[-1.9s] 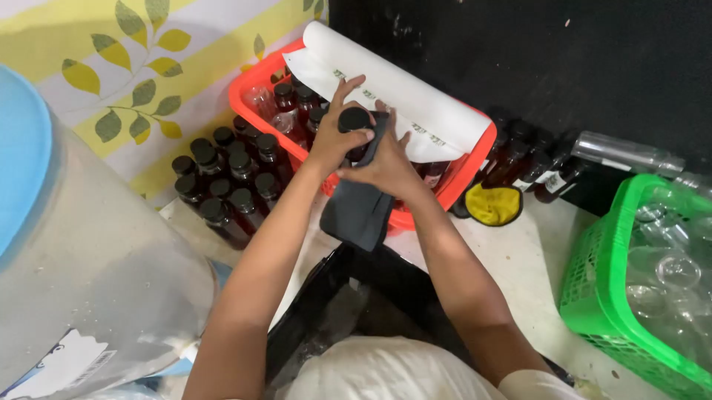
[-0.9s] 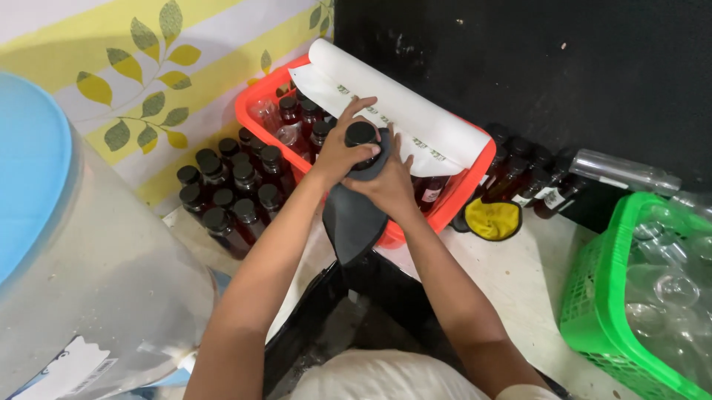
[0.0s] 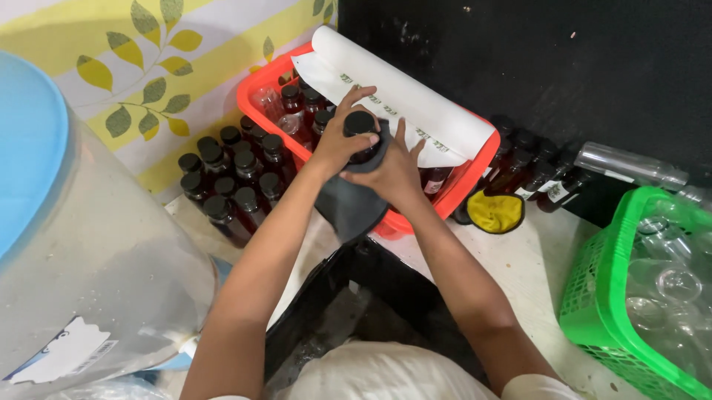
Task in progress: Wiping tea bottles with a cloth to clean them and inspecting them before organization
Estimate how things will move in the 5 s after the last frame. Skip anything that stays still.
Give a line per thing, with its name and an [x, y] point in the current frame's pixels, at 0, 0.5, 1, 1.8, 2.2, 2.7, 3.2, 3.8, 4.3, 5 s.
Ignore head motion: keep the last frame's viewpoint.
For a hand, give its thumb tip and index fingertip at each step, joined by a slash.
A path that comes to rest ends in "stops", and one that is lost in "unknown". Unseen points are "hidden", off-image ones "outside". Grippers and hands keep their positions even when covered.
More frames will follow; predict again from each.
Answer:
labeled tea bottle with black cap: [360, 138] [352, 121] [356, 129] [355, 149] [366, 131] [336, 109] [345, 130] [347, 145] [357, 144] [354, 142]
dark gray cloth: [350, 203] [357, 204] [355, 214] [370, 221] [376, 216] [373, 213] [373, 211] [372, 214] stops
left hand: [382, 139]/[378, 129] [375, 144]/[374, 134] [373, 140]/[373, 132] [370, 127]/[366, 122] [353, 74]/[348, 83] [330, 70]/[307, 70] [342, 126]/[329, 119] [345, 151]/[334, 132] [350, 140]/[355, 128] [349, 142]/[353, 125]
right hand: [339, 173]/[370, 127] [340, 178]/[364, 139] [341, 198]/[372, 156] [369, 201]/[381, 205] [390, 193]/[397, 198] [385, 192]/[391, 192] [381, 191]/[393, 186] [378, 199]/[389, 187] [381, 200]/[390, 187] [385, 203]/[389, 187]

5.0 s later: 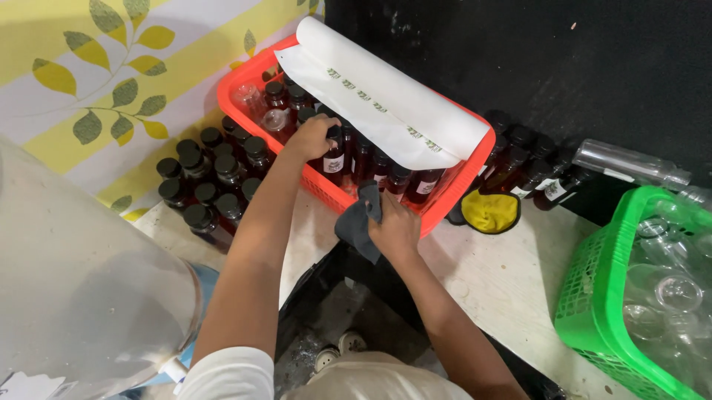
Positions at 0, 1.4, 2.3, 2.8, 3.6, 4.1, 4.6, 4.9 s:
labeled tea bottle with black cap: [333, 156] [255, 214] stops
unlabeled tea bottle with black cap: [251, 189] [251, 189] [271, 217] [342, 168] [352, 150] [347, 162] [346, 150] [341, 158]
dark gray cloth: [359, 224] [376, 229] [384, 228] [394, 241] [340, 223] [334, 223] [343, 213] [343, 215]
left hand: [336, 145]/[340, 126] [270, 243]/[271, 227] [289, 204]/[254, 200] [362, 158]/[329, 132] [356, 148]/[345, 120] [367, 155]/[370, 136] [368, 134]/[364, 138] [358, 147]/[355, 147]
right hand: [373, 211]/[377, 193] [395, 187]/[413, 178] [399, 191]/[417, 180] [434, 215]/[441, 199] [355, 173]/[370, 141] [331, 203]/[358, 164] [329, 181]/[356, 129] [327, 192]/[330, 153]

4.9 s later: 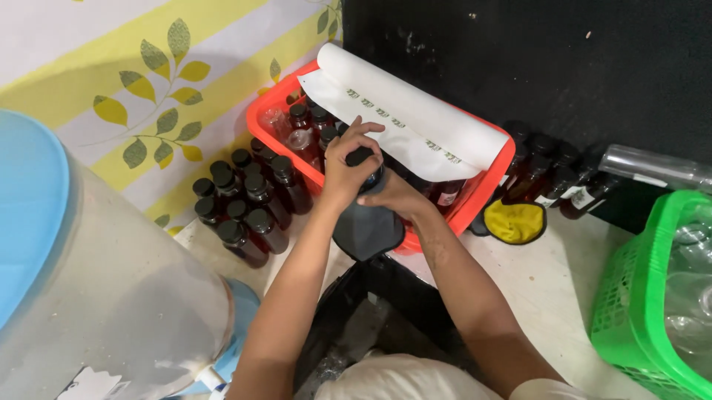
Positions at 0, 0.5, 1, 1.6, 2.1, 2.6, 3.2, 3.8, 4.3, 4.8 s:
unlabeled tea bottle with black cap: [365, 169] [369, 167] [371, 175] [368, 169] [370, 172] [367, 168] [363, 182] stops
dark gray cloth: [367, 226] [372, 229] [370, 232] [364, 224] [364, 235] [359, 226] [367, 242] [362, 241] [366, 232] [368, 240]
left hand: [381, 158]/[378, 158] [387, 158]/[385, 157] [386, 164]/[384, 158] [390, 164]/[388, 162] [384, 173]/[388, 152] [387, 173]/[382, 159] [386, 180]/[378, 171] [386, 189]/[372, 122] [386, 183]/[389, 164] [386, 178]/[387, 172]
right hand: [351, 203]/[353, 166] [355, 204]/[378, 155] [355, 207]/[364, 177] [352, 198]/[372, 147] [350, 205]/[380, 173] [346, 193]/[353, 154] [344, 222]/[374, 174] [343, 225]/[350, 189] [351, 207]/[364, 152] [350, 225]/[370, 182]

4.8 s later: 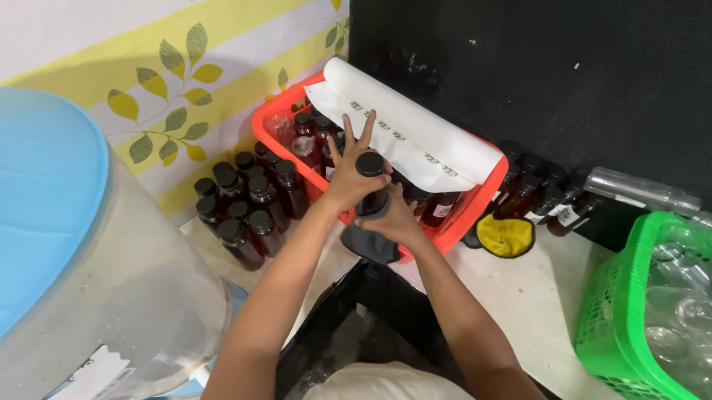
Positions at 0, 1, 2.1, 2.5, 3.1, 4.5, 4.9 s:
dark gray cloth: [369, 240] [366, 238] [364, 234] [369, 246] [370, 234] [364, 226] [367, 238]
right hand: [354, 224]/[373, 186] [354, 214]/[382, 173] [356, 203]/[377, 155] [355, 225]/[377, 185] [349, 211]/[365, 180] [355, 198]/[384, 138] [353, 222]/[370, 192]

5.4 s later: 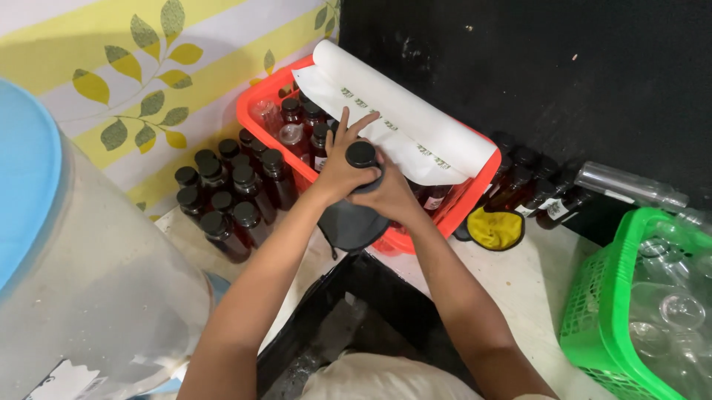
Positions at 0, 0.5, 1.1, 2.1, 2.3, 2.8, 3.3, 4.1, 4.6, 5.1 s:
unlabeled tea bottle with black cap: [363, 166] [361, 180] [361, 167] [362, 166] [362, 170] [360, 162] [353, 176] [299, 192] [309, 221] [310, 232]
dark gray cloth: [353, 221] [366, 243] [351, 228] [353, 233] [347, 230] [343, 223] [361, 247] [396, 254] [398, 261] [400, 261]
left hand: [384, 175]/[383, 166] [379, 179]/[378, 171] [380, 177]/[377, 169] [383, 172]/[380, 157] [384, 170]/[382, 156] [382, 175]/[378, 161] [372, 173]/[369, 162] [322, 176]/[299, 169] [318, 196]/[308, 199] [327, 216]/[306, 208]
right hand: [344, 199]/[355, 154] [346, 227]/[354, 188] [338, 200]/[350, 168] [345, 208]/[364, 178] [332, 213]/[368, 184] [342, 194]/[388, 148] [352, 221]/[374, 199] [397, 218]/[408, 226] [389, 238]/[400, 227] [391, 230]/[405, 225]

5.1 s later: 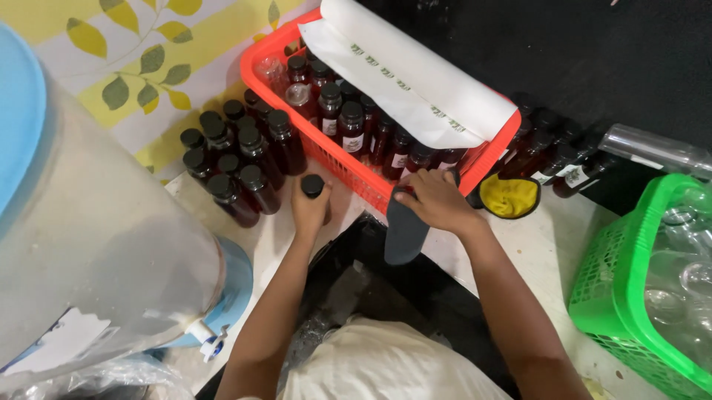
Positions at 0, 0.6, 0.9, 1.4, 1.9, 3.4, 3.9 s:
rolled white sticker sheet: [409, 74] [402, 66] [393, 80] [408, 84] [401, 82] [406, 76] [404, 76]
left hand: [330, 182]/[309, 174] [403, 137]/[383, 136] [406, 143]/[387, 128] [400, 141]/[379, 122] [410, 141]/[390, 127] [394, 125]/[380, 124] [392, 124]/[379, 123]
right hand: [395, 195]/[410, 190] [446, 146]/[448, 141] [425, 146]/[415, 148] [460, 125]/[454, 106] [425, 151]/[411, 116] [417, 144]/[409, 105] [423, 140]/[412, 115]

